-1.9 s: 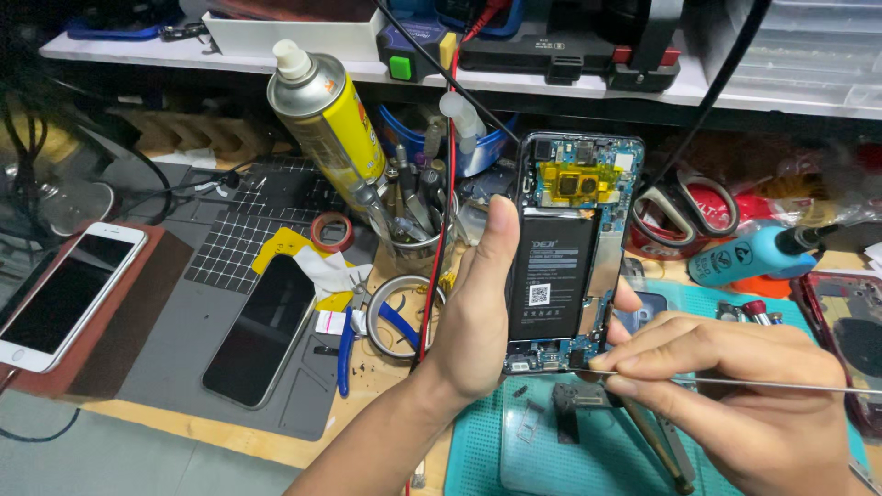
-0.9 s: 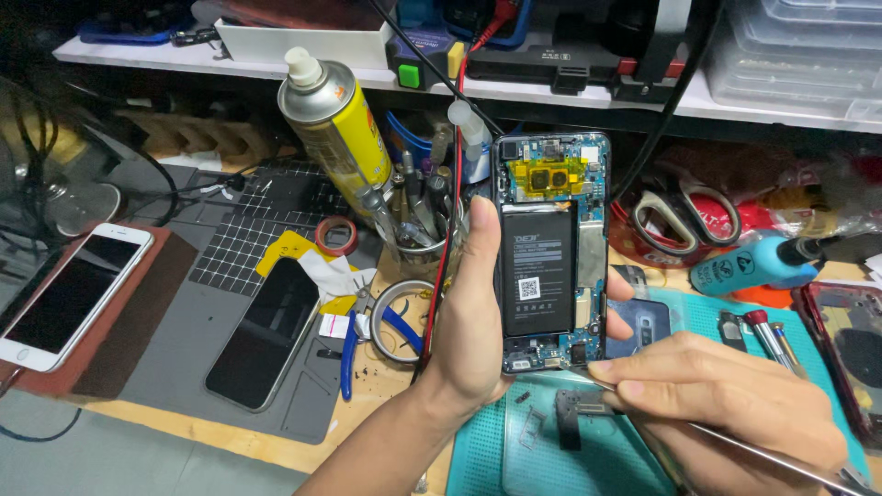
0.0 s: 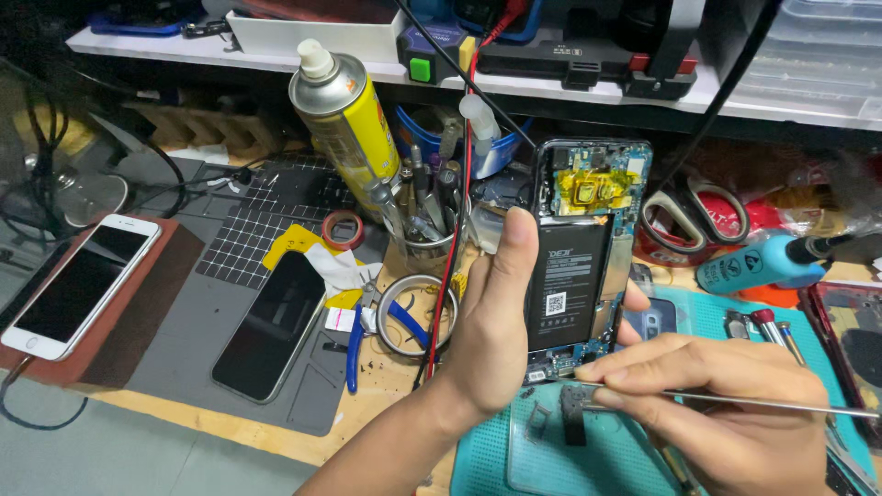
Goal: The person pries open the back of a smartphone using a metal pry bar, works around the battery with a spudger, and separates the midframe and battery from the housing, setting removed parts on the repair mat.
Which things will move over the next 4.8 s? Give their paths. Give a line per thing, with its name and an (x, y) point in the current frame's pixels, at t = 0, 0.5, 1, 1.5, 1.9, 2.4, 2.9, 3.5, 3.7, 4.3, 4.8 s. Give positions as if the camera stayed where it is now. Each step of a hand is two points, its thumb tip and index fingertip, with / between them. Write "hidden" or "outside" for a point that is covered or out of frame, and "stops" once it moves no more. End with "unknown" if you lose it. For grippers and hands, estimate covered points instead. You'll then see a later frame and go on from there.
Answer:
opened smartphone with exposed battery and yellow tape: (583, 259) (553, 253) (557, 255) (566, 319) (568, 313) (563, 312) (558, 304) (560, 281) (555, 276) (554, 280) (548, 281)
thin metal pry bar: (724, 400) (696, 447) (718, 397) (739, 317) (724, 313) (714, 283) (688, 266) (651, 271) (648, 274) (641, 278) (636, 277)
left hand: (503, 211)/(621, 266) (478, 201)/(598, 240) (483, 203)/(599, 241) (547, 305)/(602, 329) (575, 340)/(592, 335) (566, 331)/(583, 310) (562, 306)/(587, 293) (565, 291)/(580, 265) (557, 285)/(575, 268) (558, 284)/(585, 269) (547, 288)/(576, 283)
right hand: (616, 392)/(617, 374) (599, 397)/(606, 374) (614, 389)/(624, 370) (690, 303)/(653, 250) (633, 301)/(642, 255) (630, 314)/(633, 249) (603, 298)/(615, 267) (581, 301)/(595, 271) (577, 297)/(592, 272) (577, 301)/(588, 287) (573, 301)/(586, 286)

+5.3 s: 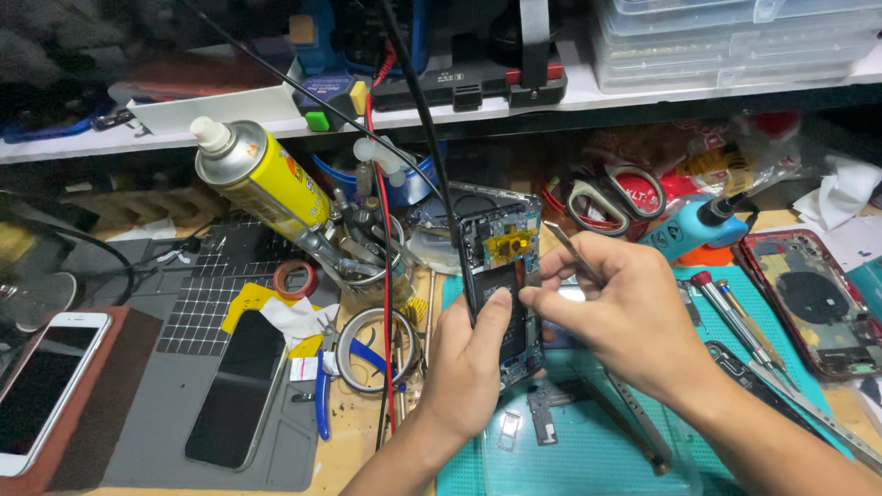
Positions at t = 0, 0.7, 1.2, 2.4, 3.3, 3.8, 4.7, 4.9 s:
opened smartphone with exposed battery and yellow tape: (503, 289) (503, 290) (508, 291) (505, 295) (452, 263) (502, 247) (550, 359) (547, 323)
thin metal pry bar: (583, 263) (585, 262) (591, 261) (586, 260) (611, 260) (657, 229) (630, 243) (660, 259)
left hand: (505, 290)/(538, 301) (503, 286)/(540, 297) (506, 283)/(542, 301) (500, 286)/(539, 304) (460, 270)/(484, 234) (358, 307)/(506, 278) (505, 294)/(585, 320) (569, 380)/(575, 355)
right hand: (531, 297)/(541, 287) (531, 291)/(541, 279) (538, 290)/(546, 279) (535, 290)/(543, 279) (568, 283)/(553, 294) (606, 247)/(581, 246) (605, 274)/(579, 277) (612, 279)/(590, 276)

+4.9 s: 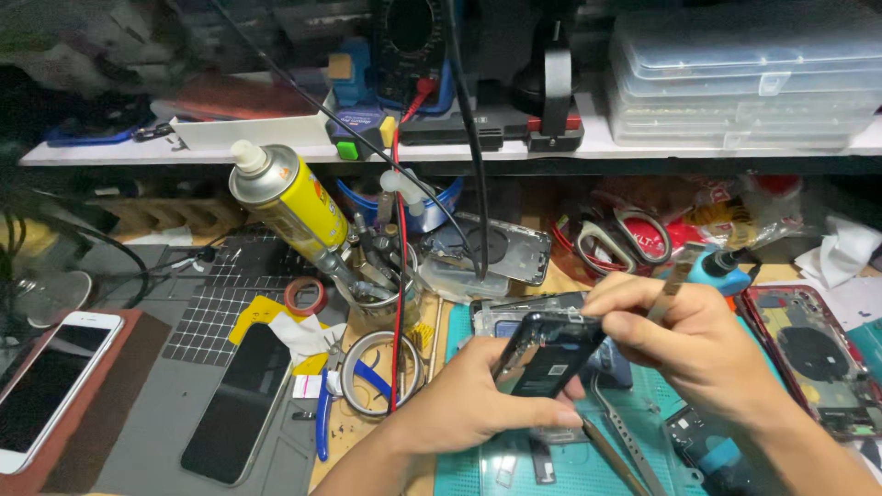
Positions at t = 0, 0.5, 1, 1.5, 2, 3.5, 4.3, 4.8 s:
opened smartphone with exposed battery and yellow tape: (549, 358) (562, 377) (557, 383) (525, 345) (513, 353) (536, 356) stops
thin metal pry bar: (663, 303) (700, 308) (693, 309) (667, 287) (604, 336) (582, 377) (585, 366) (583, 362)
left hand: (568, 417)/(575, 393) (558, 400)/(589, 347) (558, 387)/(583, 343) (567, 415)/(542, 318) (468, 305)/(540, 323) (519, 424)/(509, 302) stops
right hand: (615, 319)/(593, 314) (641, 362)/(613, 348) (633, 352)/(611, 344) (618, 297)/(592, 298) (547, 373)/(542, 354) (570, 421)/(568, 385) (567, 415)/(564, 384) (568, 408)/(566, 377)

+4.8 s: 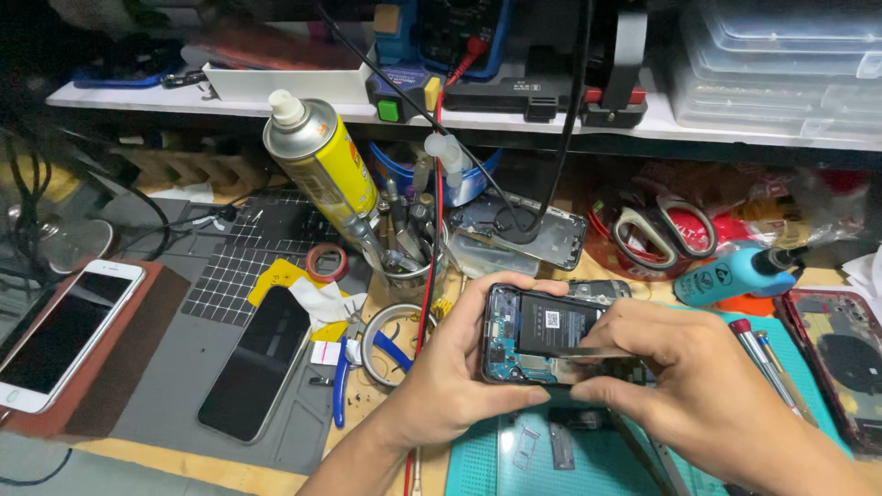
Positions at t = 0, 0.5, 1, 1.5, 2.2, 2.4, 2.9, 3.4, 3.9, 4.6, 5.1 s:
opened smartphone with exposed battery and yellow tape: (565, 339) (564, 338) (562, 338) (533, 364) (545, 395) (546, 384) (555, 386) (566, 396) (560, 400) (551, 398) (539, 385)
thin metal pry bar: (606, 353) (606, 355) (605, 353) (701, 290) (745, 336) (748, 361) (733, 370) (738, 380) (749, 358) (750, 353) (759, 401)
left hand: (544, 403)/(536, 282) (546, 403)/(534, 283) (542, 403)/(532, 283) (490, 292)/(568, 306) (516, 312)/(605, 339) (520, 300)/(606, 336) (525, 306)/(610, 329) (536, 320)/(623, 382) (532, 325)/(616, 393) (530, 319)/(619, 404) (518, 307)/(602, 340)
right hand: (587, 397)/(587, 366) (585, 400)/(586, 365) (586, 398)/(593, 367) (671, 287)/(616, 303) (682, 337)/(672, 316) (657, 333)/(656, 315) (647, 339)/(647, 317) (646, 344)/(648, 324) (656, 345)/(647, 330) (660, 345)/(655, 335) (658, 345)/(667, 328)

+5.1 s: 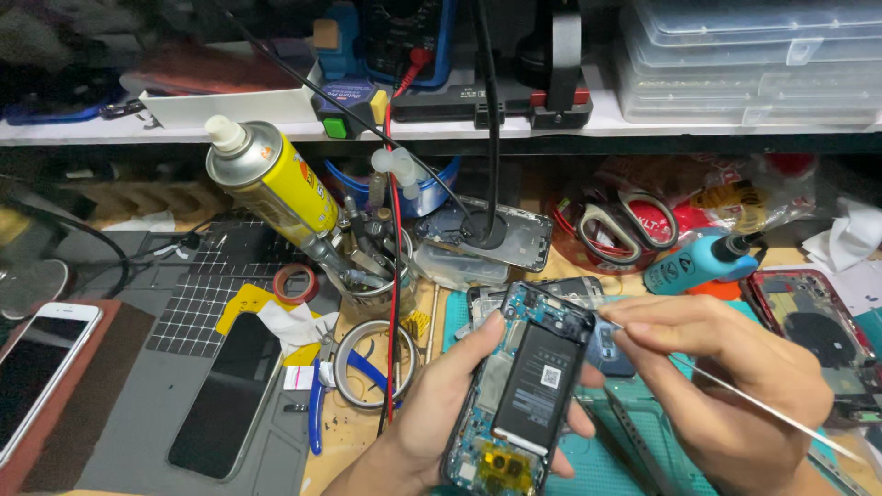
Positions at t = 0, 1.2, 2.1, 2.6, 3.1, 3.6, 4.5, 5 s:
opened smartphone with exposed battery and yellow tape: (520, 390) (537, 400) (518, 389) (497, 388) (485, 336) (479, 329) (487, 314) (478, 321)
thin metal pry bar: (730, 389) (652, 430) (739, 360) (650, 326) (669, 331) (656, 339) (722, 415) (654, 425)
left hand: (492, 312)/(578, 339) (498, 331)/(583, 354) (494, 304)/(579, 331) (385, 260)/(531, 274) (525, 443)/(448, 256) (539, 379)/(485, 254) (548, 368)/(494, 247) (545, 367)/(485, 253)
right hand: (631, 340)/(638, 322) (584, 408)/(585, 356) (641, 326)/(642, 299) (591, 320)/(572, 314) (593, 310)/(572, 305) (653, 291)/(580, 311) (630, 366)/(637, 350) (589, 382)/(605, 363)

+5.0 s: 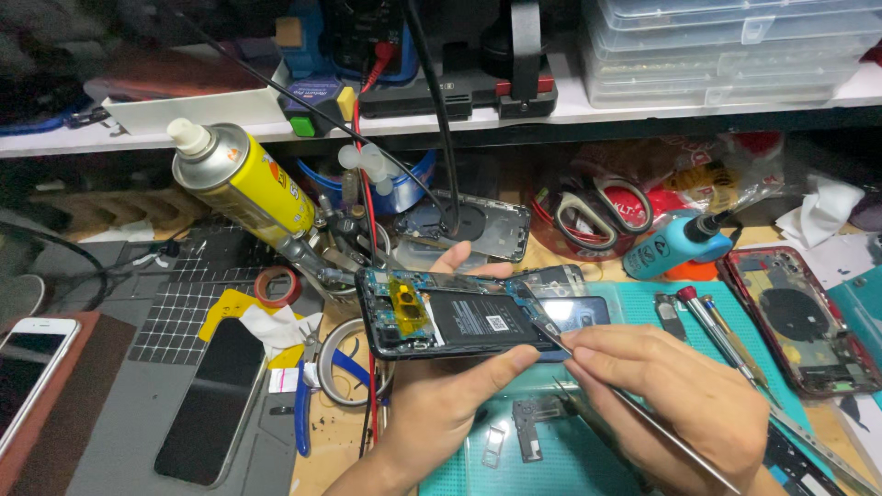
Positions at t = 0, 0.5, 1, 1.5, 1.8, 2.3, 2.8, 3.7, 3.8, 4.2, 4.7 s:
opened smartphone with exposed battery and yellow tape: (460, 314) (446, 334) (442, 340) (440, 343) (439, 344) (438, 350) (435, 361) (434, 361) (434, 361) (435, 357) (433, 354)
thin metal pry bar: (634, 406) (613, 409) (604, 411) (592, 413) (593, 416) (596, 420) (601, 420) (562, 380) (562, 380) (557, 380) (568, 396)
left hand: (528, 356)/(464, 246) (523, 367)/(454, 257) (527, 364)/(477, 268) (527, 365)/(476, 270) (524, 368)/(472, 272) (527, 372)/(470, 273) (524, 383)/(476, 276) (510, 391)/(458, 283) (510, 391)/(461, 284) (511, 386)/(456, 284) (510, 374)/(459, 280)
right hand: (571, 368)/(584, 348) (555, 370)/(569, 348) (549, 363)/(563, 349) (558, 386)/(557, 348) (553, 373)/(556, 349) (550, 368)/(560, 353) (551, 379)/(563, 359) (568, 387)/(558, 366) (567, 386)/(556, 365) (574, 413)/(555, 367) (563, 391)/(550, 353)

